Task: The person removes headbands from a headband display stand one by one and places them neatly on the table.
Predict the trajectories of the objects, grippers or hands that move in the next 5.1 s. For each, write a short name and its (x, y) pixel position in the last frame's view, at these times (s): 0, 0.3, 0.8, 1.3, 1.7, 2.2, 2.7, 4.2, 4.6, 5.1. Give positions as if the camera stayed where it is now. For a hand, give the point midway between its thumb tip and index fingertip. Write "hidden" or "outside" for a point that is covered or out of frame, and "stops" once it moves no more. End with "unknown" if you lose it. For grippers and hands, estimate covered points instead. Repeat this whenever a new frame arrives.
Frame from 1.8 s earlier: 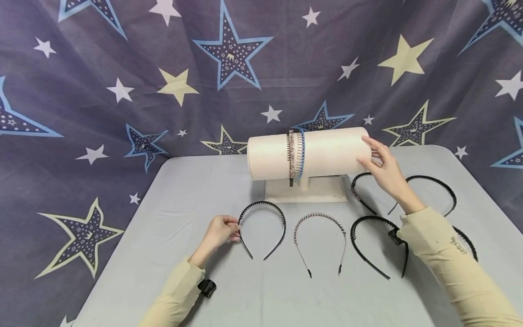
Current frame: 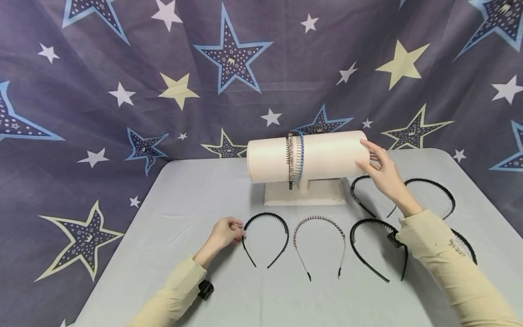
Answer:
black headband with beaded trim: (290, 158) (290, 158) (290, 158) (290, 158) (290, 158) (290, 156) (291, 156) (276, 154) (270, 154) (263, 154)
left hand: (240, 227) (247, 217) (263, 201) (275, 184) (282, 174) (286, 168) (286, 167) (272, 171) (266, 172) (260, 173)

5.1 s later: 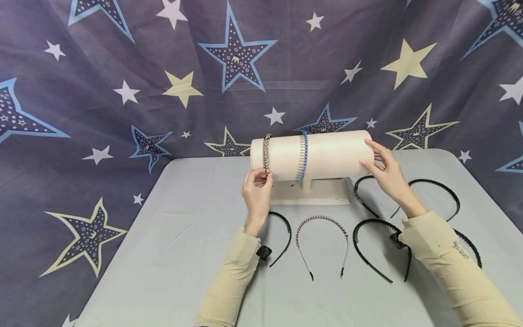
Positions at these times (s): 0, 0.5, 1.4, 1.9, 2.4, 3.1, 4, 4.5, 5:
black headband with beaded trim: (266, 153) (262, 154) (249, 152) (236, 150) (222, 144) (218, 152) (225, 162) (228, 166) (231, 169)
left hand: (263, 172) (258, 173) (244, 174) (232, 174) (213, 177) (199, 181) (201, 183) (203, 185) (206, 188)

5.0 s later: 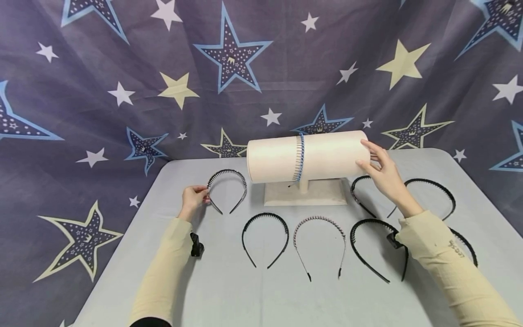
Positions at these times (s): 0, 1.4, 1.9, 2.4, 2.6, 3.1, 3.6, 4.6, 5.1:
left hand: (203, 190) (202, 189) (208, 184) (234, 182) (249, 185) (273, 182) (288, 178) (294, 174) (291, 174)

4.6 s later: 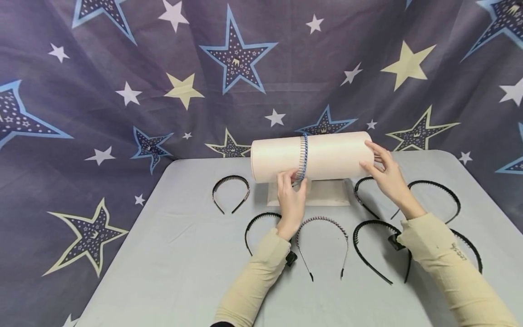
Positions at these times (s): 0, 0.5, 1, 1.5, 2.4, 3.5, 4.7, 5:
blue toothed headband: (305, 157) (304, 157) (298, 156) (287, 157) (271, 158) (257, 157) (220, 153) (218, 156)
left hand: (297, 174) (295, 174) (288, 174) (279, 174) (264, 176) (251, 176) (207, 184) (198, 188)

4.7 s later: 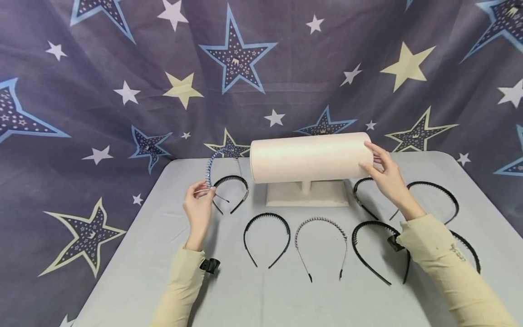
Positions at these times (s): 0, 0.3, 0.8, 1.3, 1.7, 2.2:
blue toothed headband: (219, 153) (217, 156) (214, 167) (211, 179) (213, 191) hidden
left hand: (206, 184) (197, 188) (187, 195) (184, 202) (185, 209) unknown

